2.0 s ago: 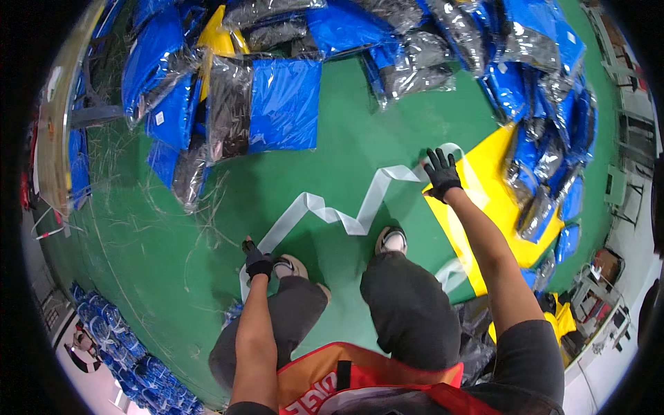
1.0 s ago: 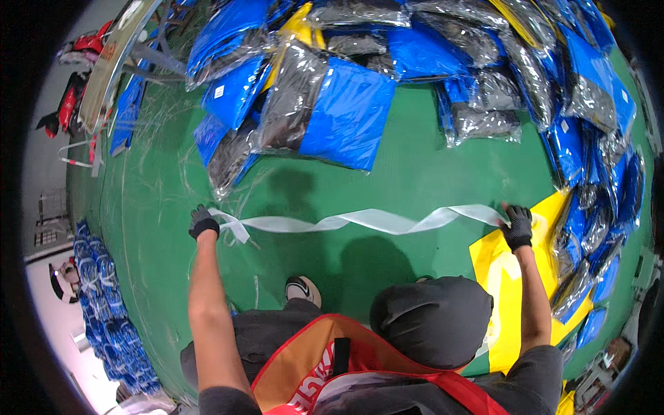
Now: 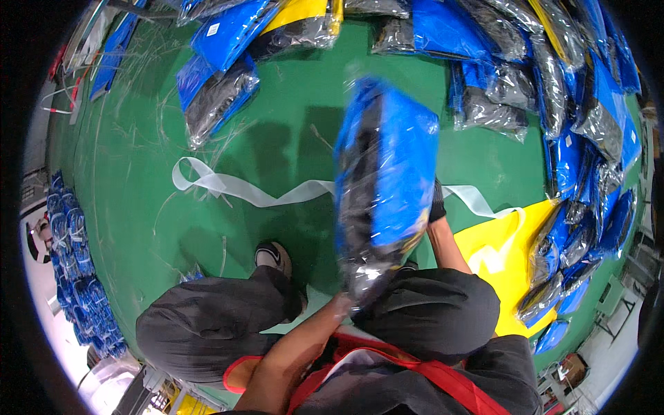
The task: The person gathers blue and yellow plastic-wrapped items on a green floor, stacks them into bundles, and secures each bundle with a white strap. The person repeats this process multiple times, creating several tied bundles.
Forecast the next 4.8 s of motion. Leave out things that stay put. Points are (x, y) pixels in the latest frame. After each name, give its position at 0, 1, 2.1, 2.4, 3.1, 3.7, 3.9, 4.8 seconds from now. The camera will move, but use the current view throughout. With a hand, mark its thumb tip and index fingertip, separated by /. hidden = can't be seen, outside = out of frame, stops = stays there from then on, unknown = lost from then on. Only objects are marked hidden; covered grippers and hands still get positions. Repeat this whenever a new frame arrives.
blue and black wrapped package: (384, 187) (355, 189) (372, 207) (372, 207) hidden hidden hidden hidden
blue and black wrapped package: (216, 99) (216, 99) (215, 146) (292, 124) (348, 207) (382, 191) (383, 191) (358, 189)
blue and black wrapped package: (434, 29) (434, 29) (434, 29) (434, 29) (434, 29) (434, 29) (434, 29) (459, 50)
left hand: (395, 276)/(392, 267) (351, 232)/(349, 203) (153, 204)/(157, 181) (203, 131)/(210, 114) (299, 159)/(289, 149) (366, 180)/(365, 146) (363, 181)/(359, 149) (412, 90)/(418, 95)
right hand: (423, 173)/(409, 172) (350, 250)/(363, 208) (357, 127)/(321, 168) (459, 104)/(395, 100) (374, 226)/(392, 200) (377, 239)/(399, 212) (390, 255)/(393, 242) (502, 39)/(494, 59)

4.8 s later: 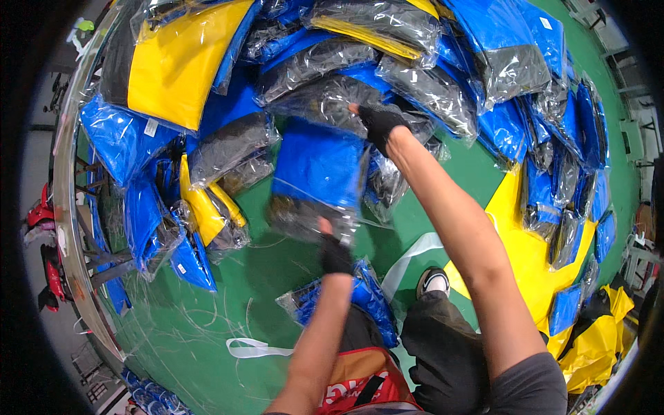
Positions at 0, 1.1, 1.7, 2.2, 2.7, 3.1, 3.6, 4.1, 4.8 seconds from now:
blue and black wrapped package: (316, 178) (306, 236) (337, 234) (345, 337) (342, 320) (358, 292) stops
blue and black wrapped package: (330, 101) (314, 168) (249, 162) (326, 307) (326, 311) hidden hidden hidden hidden
blue and black wrapped package: (399, 130) (399, 130) (399, 130) (399, 130) (399, 130) (367, 133) (403, 216) (343, 179) (330, 215)
left hand: (320, 215)/(330, 204) (258, 218)/(248, 211) (223, 217)/(236, 201) (299, 349)/(308, 340) (307, 348)/(307, 349) (277, 208)/(265, 192) (362, 218)/(362, 214) (302, 200)/(318, 196) (252, 194)/(275, 198)
right hand: (346, 106)/(360, 116) (352, 252)/(352, 223) (347, 174)/(348, 146) (363, 321)/(371, 299) (365, 317)/(374, 298) (403, 147)/(394, 151) (456, 167)/(443, 160) (387, 183)/(391, 181) (379, 188)/(361, 187)

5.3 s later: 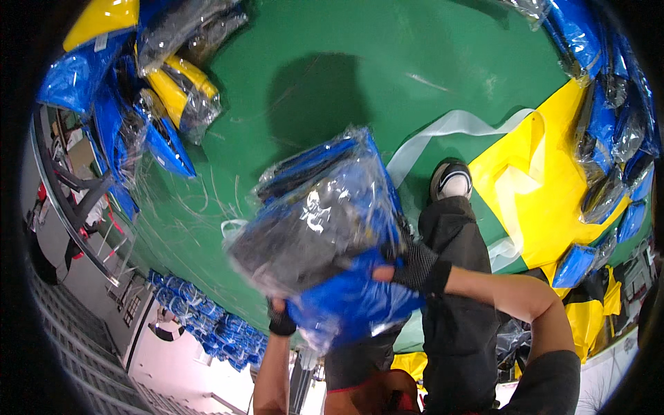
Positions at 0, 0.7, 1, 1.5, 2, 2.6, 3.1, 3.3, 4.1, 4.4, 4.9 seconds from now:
blue and black wrapped package: (327, 254) (342, 208) (353, 192) (353, 192) (353, 192) (353, 192) (353, 192) (353, 192) hidden hidden hidden
blue and black wrapped package: (81, 75) (81, 75) (81, 75) (92, 59) (206, 122) (383, 111) (359, 145) (351, 156) (316, 207) (308, 211) hidden
blue and black wrapped package: hidden hidden hidden hidden outside (448, 62) (403, 65) (456, 63) (328, 254) (307, 250) (351, 191)
left hand: (280, 290)/(288, 277) (335, 229)/(327, 227) (293, 218)/(284, 208) (97, 63)/(103, 72) (222, 197)/(217, 192) (347, 71)/(368, 76) (331, 56)/(341, 55) (381, 19)/(396, 28) (287, 265)/(300, 257) (276, 258)/(258, 228) (331, 198)/(315, 168)
right hand: (373, 279)/(370, 221) (388, 232)/(389, 229) (389, 186)/(382, 174) unknown

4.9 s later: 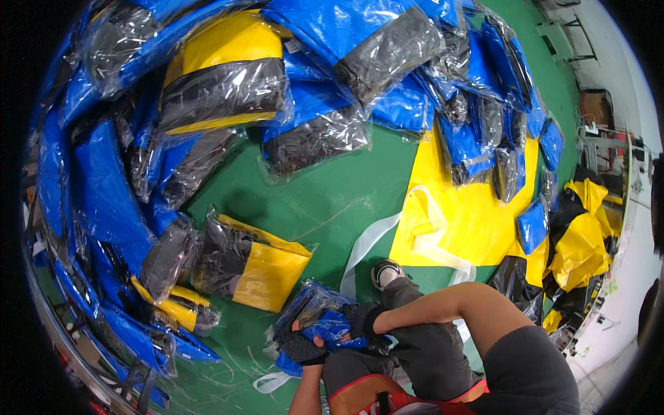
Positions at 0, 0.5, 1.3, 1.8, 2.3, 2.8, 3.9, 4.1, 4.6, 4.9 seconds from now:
blue and black wrapped package: (324, 327) (345, 320) (345, 320) (345, 320) (345, 320) (345, 320) hidden hidden hidden hidden
blue and black wrapped package: (363, 36) (363, 36) (371, 76) (423, 237) (354, 199) (345, 248) (338, 358) (335, 349) (327, 338) (324, 344)
blue and black wrapped package: (313, 127) (313, 127) (347, 188) (343, 181) (289, 190) hidden hidden hidden hidden hidden
bundle of blue wrapped packages: hidden hidden hidden hidden hidden hidden (324, 341) (322, 334) (320, 326) (319, 329)
left hand: (317, 334)/(297, 322) (282, 203)/(264, 190) (297, 214)/(303, 203) (384, 260)/(379, 251) (323, 225)/(330, 215) (326, 326)/(327, 308) (340, 362)/(300, 349) (337, 358)/(299, 344) (328, 347)/(296, 332) (328, 347)/(295, 333)
right hand: (342, 338)/(337, 309) (393, 87)/(393, 92) (415, 102)/(408, 93) (460, 165)/(433, 171) (385, 170)/(383, 154) (423, 208)/(406, 211) (372, 353)/(371, 317) (368, 350)/(366, 313) (358, 344)/(365, 309) (356, 345)/(363, 310)

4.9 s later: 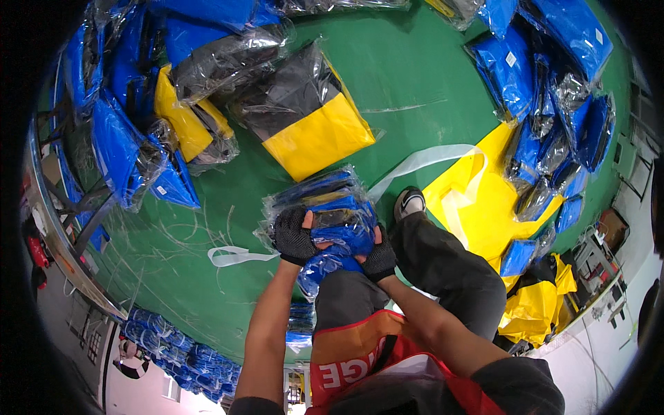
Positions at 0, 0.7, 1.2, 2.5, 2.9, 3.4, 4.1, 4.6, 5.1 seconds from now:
white strap: (394, 173) (394, 173) (410, 159) (361, 257) (400, 277) (336, 278) (343, 243) (354, 269) (335, 228)
yellow and black wrapped package: (303, 116) (326, 128) (433, 70) stops
left hand: (333, 242)/(314, 210) (333, 236)/(316, 205) (272, 237)/(285, 235) (306, 293)/(297, 274) (361, 254)/(362, 217) (335, 343)/(317, 350) (322, 303)/(314, 298) (339, 315)/(339, 302) (335, 291)/(335, 287)
right hand: (354, 255)/(378, 223) (371, 124)/(381, 129) (417, 152)/(422, 161) (335, 313)/(331, 299) (358, 316)/(340, 314) (322, 166)/(336, 165) (411, 261)/(415, 256) (361, 290)/(368, 304) (284, 135)/(299, 139)

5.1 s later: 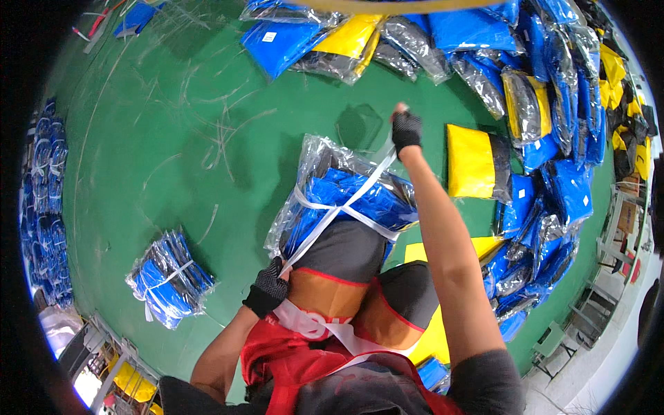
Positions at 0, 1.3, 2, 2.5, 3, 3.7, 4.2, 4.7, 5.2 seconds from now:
white strap: (340, 210) (354, 216) (328, 228) (328, 211) (331, 198) (330, 204) (330, 211) (335, 220) (281, 243)
bundle of blue wrapped packages: (342, 202) (336, 223) (324, 229) (322, 207) stops
left hand: (287, 269)/(287, 268) (265, 243)/(261, 235) (256, 282)/(256, 284) (244, 260)/(238, 264) (269, 241)/(255, 255) (309, 196)/(305, 201) (323, 196)/(316, 196) (232, 281)/(226, 262) (275, 260)/(279, 260)
right hand: (397, 105)/(392, 121) (411, 187)/(400, 203) (376, 258)/(387, 269) (386, 220)/(383, 241) (374, 218)/(381, 229) (329, 180)/(315, 173) (331, 200)/(338, 203) (329, 182)/(332, 190) (270, 244)/(283, 246)

